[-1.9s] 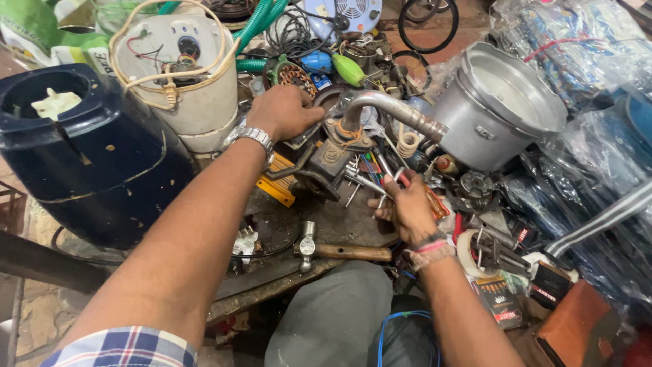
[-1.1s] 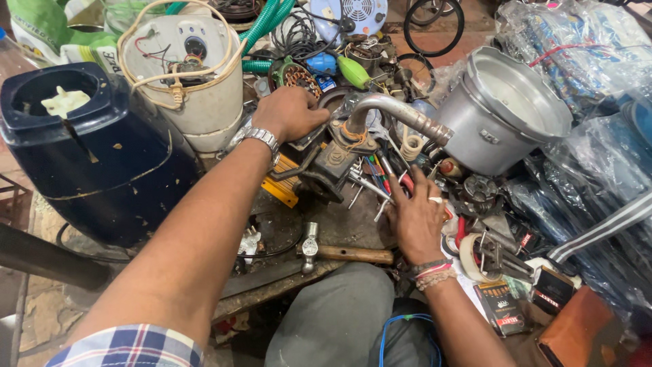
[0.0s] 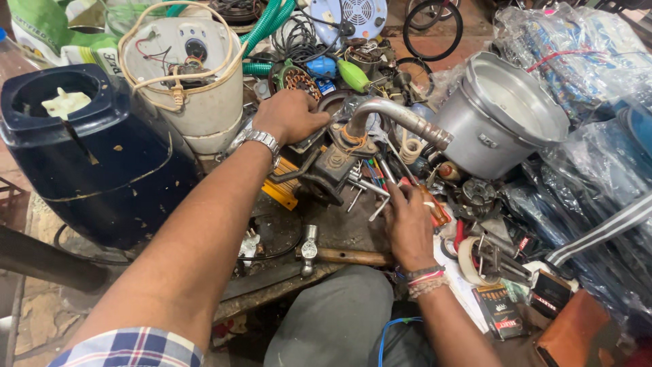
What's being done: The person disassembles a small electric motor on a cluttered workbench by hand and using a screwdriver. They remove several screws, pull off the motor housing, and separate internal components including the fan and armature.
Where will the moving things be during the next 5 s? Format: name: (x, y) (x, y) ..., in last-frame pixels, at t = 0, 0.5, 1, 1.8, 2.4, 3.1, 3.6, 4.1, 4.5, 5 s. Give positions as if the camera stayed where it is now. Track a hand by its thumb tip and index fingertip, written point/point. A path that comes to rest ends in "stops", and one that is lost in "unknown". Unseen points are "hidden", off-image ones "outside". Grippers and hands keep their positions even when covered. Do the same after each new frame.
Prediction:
right hand: (387, 207)/(391, 182) (387, 198)/(415, 176) (389, 212)/(394, 173) (389, 214)/(408, 173) (390, 207)/(383, 183) (388, 200)/(384, 192) (382, 215)/(397, 175) (382, 217)/(388, 195) (380, 220)/(386, 201) (384, 216)/(383, 193)

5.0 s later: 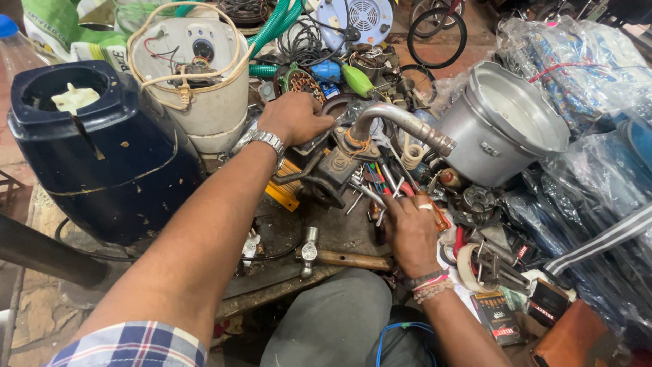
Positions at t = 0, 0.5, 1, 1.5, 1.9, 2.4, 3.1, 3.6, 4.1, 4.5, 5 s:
steel T-handle socket wrench: (378, 200) (379, 196) (410, 196) (411, 190) (400, 197) (379, 200) (377, 197) (384, 202) (385, 205) (378, 198) (383, 199)
right hand: (386, 218)/(385, 195) (382, 205)/(389, 198) (410, 204)/(414, 206) (414, 192)/(408, 195) (403, 200)/(393, 199) (387, 203)/(384, 209) (390, 206)/(390, 194) (396, 194)/(385, 195) (380, 217)/(385, 192) (386, 196)/(386, 208) (392, 208)/(398, 201)

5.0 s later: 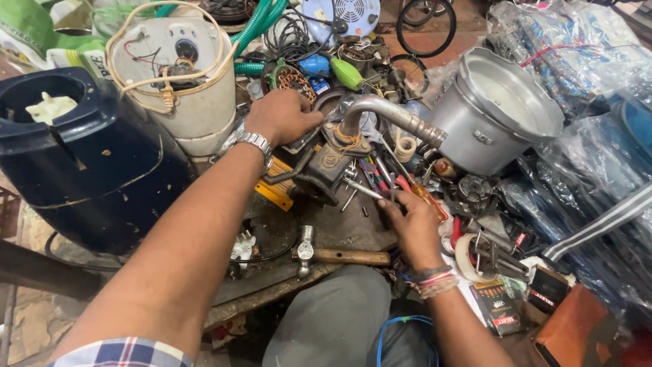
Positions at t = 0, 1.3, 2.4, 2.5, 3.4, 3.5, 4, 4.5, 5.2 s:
steel T-handle socket wrench: (374, 195) (371, 194) (382, 199) (379, 207) (352, 224) stops
right hand: (384, 203)/(389, 196) (381, 204)/(385, 195) (385, 206)/(383, 197) (383, 217)/(385, 202) (360, 235)/(358, 224) (360, 235)/(359, 225) (361, 224)/(355, 233) (365, 233)/(363, 220) (363, 248)/(356, 220)

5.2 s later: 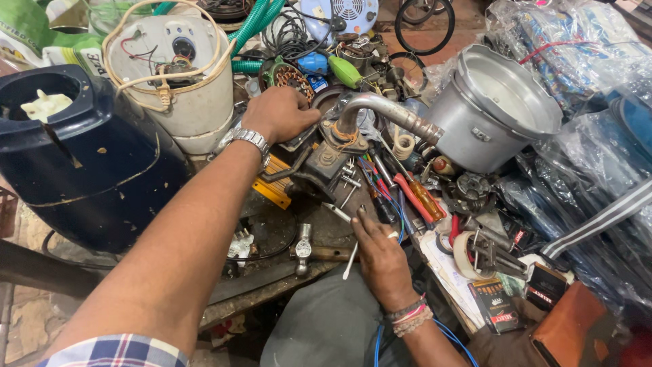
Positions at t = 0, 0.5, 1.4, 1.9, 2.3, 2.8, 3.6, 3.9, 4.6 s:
steel T-handle socket wrench: (348, 220) (358, 222) (347, 221) (359, 220) (349, 219) (343, 222) (361, 225) (351, 218) (357, 222)
right hand: (362, 244)/(355, 217) (361, 219)/(354, 213) (361, 246)/(347, 217) (362, 219)/(358, 220) (358, 232)/(353, 215) (358, 246)/(348, 215) (363, 221)/(360, 224) (362, 235)/(355, 214) (369, 205)/(358, 217)

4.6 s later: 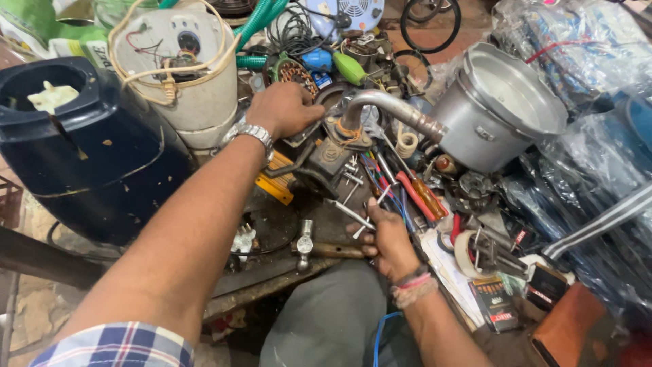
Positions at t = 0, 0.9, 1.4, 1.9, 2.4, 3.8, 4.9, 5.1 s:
right hand: (372, 203)/(361, 214) (365, 242)/(355, 209) (369, 209)/(359, 222) (364, 226)/(365, 211) (364, 237)/(353, 207) (357, 215)/(361, 210) (365, 225)/(370, 222) (364, 222)/(366, 215)

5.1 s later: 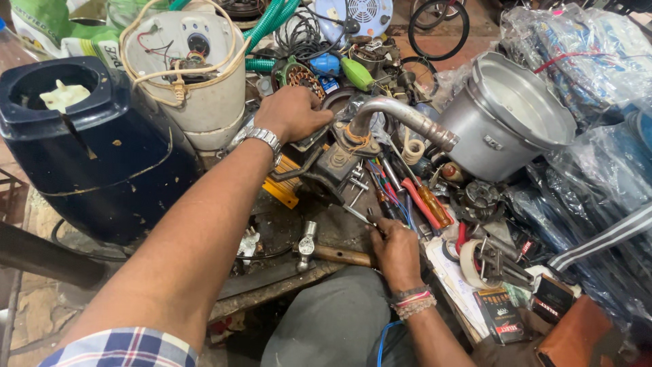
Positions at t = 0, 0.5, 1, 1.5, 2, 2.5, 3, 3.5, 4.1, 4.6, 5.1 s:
right hand: (371, 229)/(374, 221) (370, 223)/(369, 226) (377, 227)/(382, 221) (370, 232)/(369, 219) (372, 236)/(367, 221) (380, 221)/(378, 231) (373, 231)/(372, 220) (372, 217)/(367, 224) (376, 229)/(380, 227) (368, 241)/(365, 222) (377, 216)/(372, 223)

